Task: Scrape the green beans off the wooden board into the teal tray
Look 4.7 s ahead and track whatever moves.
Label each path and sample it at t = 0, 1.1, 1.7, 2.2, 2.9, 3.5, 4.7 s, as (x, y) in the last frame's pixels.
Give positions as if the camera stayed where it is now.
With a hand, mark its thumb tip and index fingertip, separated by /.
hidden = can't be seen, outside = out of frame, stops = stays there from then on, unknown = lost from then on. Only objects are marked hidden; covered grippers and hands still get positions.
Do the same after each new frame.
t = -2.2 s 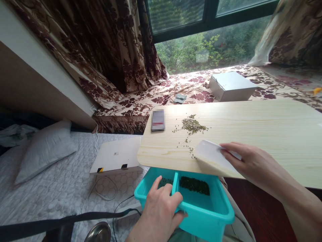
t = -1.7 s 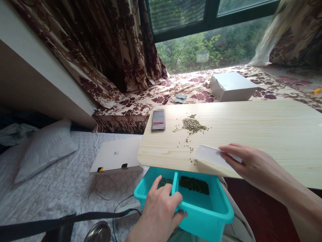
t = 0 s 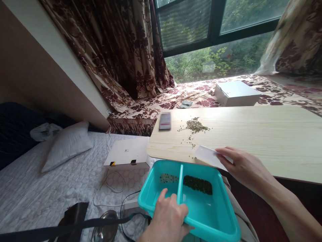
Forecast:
teal two-compartment tray: (187, 200) (187, 193) (188, 193) (182, 192) (168, 189) (163, 187) (174, 189)
white plastic scraper: (212, 158) (214, 147) (207, 149) (210, 151) (200, 149) (188, 146) (215, 149)
left hand: (188, 226)/(181, 219) (190, 223)/(180, 208) (192, 223)/(181, 207) (181, 216)/(174, 206) (168, 208)/(162, 204) (164, 206)/(158, 201) (174, 211)/(167, 203)
right hand: (218, 153)/(213, 154) (218, 138)/(215, 141) (212, 139)/(209, 143) (213, 142)/(211, 147) (202, 141)/(200, 144) (191, 137)/(189, 141) (220, 141)/(219, 144)

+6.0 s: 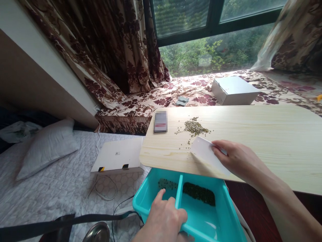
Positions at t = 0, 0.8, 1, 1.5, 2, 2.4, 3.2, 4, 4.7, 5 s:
teal two-compartment tray: (186, 206) (186, 206) (185, 206) (185, 206) (182, 206) (184, 206) (208, 210) (196, 206) (171, 201) (170, 201)
white plastic scraper: (210, 155) (214, 159) (212, 157) (215, 158) (210, 151) (225, 156) (207, 163) (209, 158) (201, 144) (202, 150)
right hand: (215, 147)/(211, 149) (218, 149)/(213, 149) (217, 149)/(212, 149) (220, 149)/(214, 150) (217, 145)/(211, 146) (230, 148)/(226, 148) (213, 153)/(210, 158) (213, 150)/(208, 153) (207, 138)/(202, 140) (208, 145)/(204, 146)

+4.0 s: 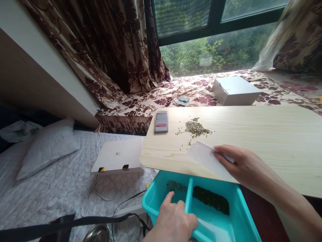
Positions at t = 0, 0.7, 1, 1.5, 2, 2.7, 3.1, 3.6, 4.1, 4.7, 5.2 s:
teal two-compartment tray: (196, 208) (171, 203) (170, 203) (169, 201) (169, 202) (169, 202) (169, 202) (167, 201) stops
white plastic scraper: (210, 160) (202, 145) (203, 151) (206, 153) (204, 154) (203, 155) (200, 154) (202, 153) (204, 157) (200, 156) (198, 160)
left hand: outside/(189, 230) (175, 237)/(164, 222) (173, 235)/(164, 222) (171, 233)/(163, 221) (171, 231)/(163, 221) (171, 233)/(163, 221) (170, 232)/(163, 221) (168, 233)/(161, 221) (167, 229)/(161, 219) (170, 234)/(161, 219) (167, 231)/(161, 220)
right hand: (214, 151)/(209, 155) (208, 140)/(203, 140) (209, 146)/(204, 147) (213, 149)/(207, 150) (210, 149)/(204, 151) (210, 149)/(205, 150) (206, 147)/(202, 150) (207, 148)/(202, 149) (210, 151)/(206, 153) (206, 152)/(202, 154) (204, 152)/(200, 154)

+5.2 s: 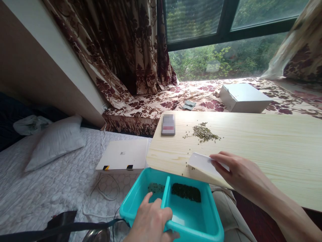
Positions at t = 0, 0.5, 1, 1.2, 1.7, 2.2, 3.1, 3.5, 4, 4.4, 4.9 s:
teal two-compartment tray: (171, 204) (171, 205) (165, 203) (176, 203) (190, 208) (188, 208) (187, 207) stops
white plastic scraper: (207, 165) (204, 163) (194, 181) (227, 167) (224, 163) (222, 163) stops
left hand: (172, 238)/(165, 225) (171, 236)/(165, 224) (168, 233)/(161, 224) (175, 235)/(168, 225) (176, 226)/(178, 230) (178, 226)/(178, 228) (180, 234)/(177, 228) (185, 238)/(175, 227) outside/(174, 228) outside/(174, 228) outside/(175, 228)
right hand: (214, 158)/(209, 160) (210, 156)/(205, 158) (204, 171)/(199, 177) (231, 161)/(224, 162) (229, 152)/(224, 156) (227, 153)/(222, 156) (228, 151)/(222, 152) (225, 152)/(220, 155) stops

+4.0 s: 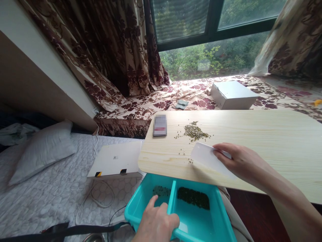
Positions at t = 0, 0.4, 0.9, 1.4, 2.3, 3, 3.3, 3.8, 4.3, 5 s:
teal two-compartment tray: (179, 208) (178, 208) (178, 208) (178, 209) (175, 207) (174, 208) (172, 207) (171, 204) stops
white plastic scraper: (211, 159) (209, 160) (211, 160) (212, 165) (209, 166) (207, 165) (202, 169) (205, 158) (197, 150) (196, 152)
left hand: outside/(168, 230) outside/(168, 230) outside/(169, 231) outside/(168, 230) outside/(166, 229) outside/(166, 228) outside/(164, 228) (176, 238)/(164, 226) (179, 237)/(164, 225) outside/(163, 227)
right hand: (215, 150)/(210, 152) (213, 150)/(208, 153) (215, 151)/(209, 153) (216, 154)/(210, 156) (213, 154)/(208, 157) (211, 154)/(206, 156) (207, 159)/(202, 163) (208, 147)/(205, 151) (200, 141)/(197, 145) (200, 144)/(197, 147)

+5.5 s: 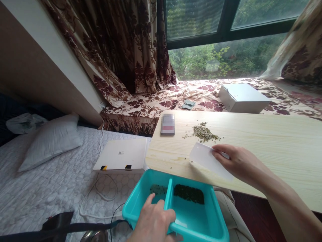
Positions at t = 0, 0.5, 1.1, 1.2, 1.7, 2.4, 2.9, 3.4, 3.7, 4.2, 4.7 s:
teal two-compartment tray: (174, 206) (170, 207) (165, 206) (163, 206) (202, 210) (212, 211) (193, 205) (189, 204) (194, 206) (200, 211) (203, 213)
white plastic scraper: (210, 160) (213, 162) (198, 166) (191, 165) (237, 164) (201, 161) (226, 138) (221, 137) (221, 143) (217, 150) (219, 152)
left hand: outside/(167, 226) (174, 240)/(165, 226) (169, 235)/(160, 228) (166, 235)/(157, 229) outside/(191, 235) outside/(202, 231) (184, 220)/(183, 223) (183, 219)/(181, 220) (200, 239)/(188, 222) outside/(194, 225) outside/(196, 229)
right hand: (214, 150)/(209, 153) (216, 153)/(211, 154) (203, 156)/(199, 159) (195, 157)/(192, 160) (243, 156)/(242, 158) (206, 151)/(208, 159) (235, 137)/(228, 137) (231, 139)/(225, 141) (232, 145)/(225, 147) (228, 155)/(221, 156) (234, 156)/(225, 156)

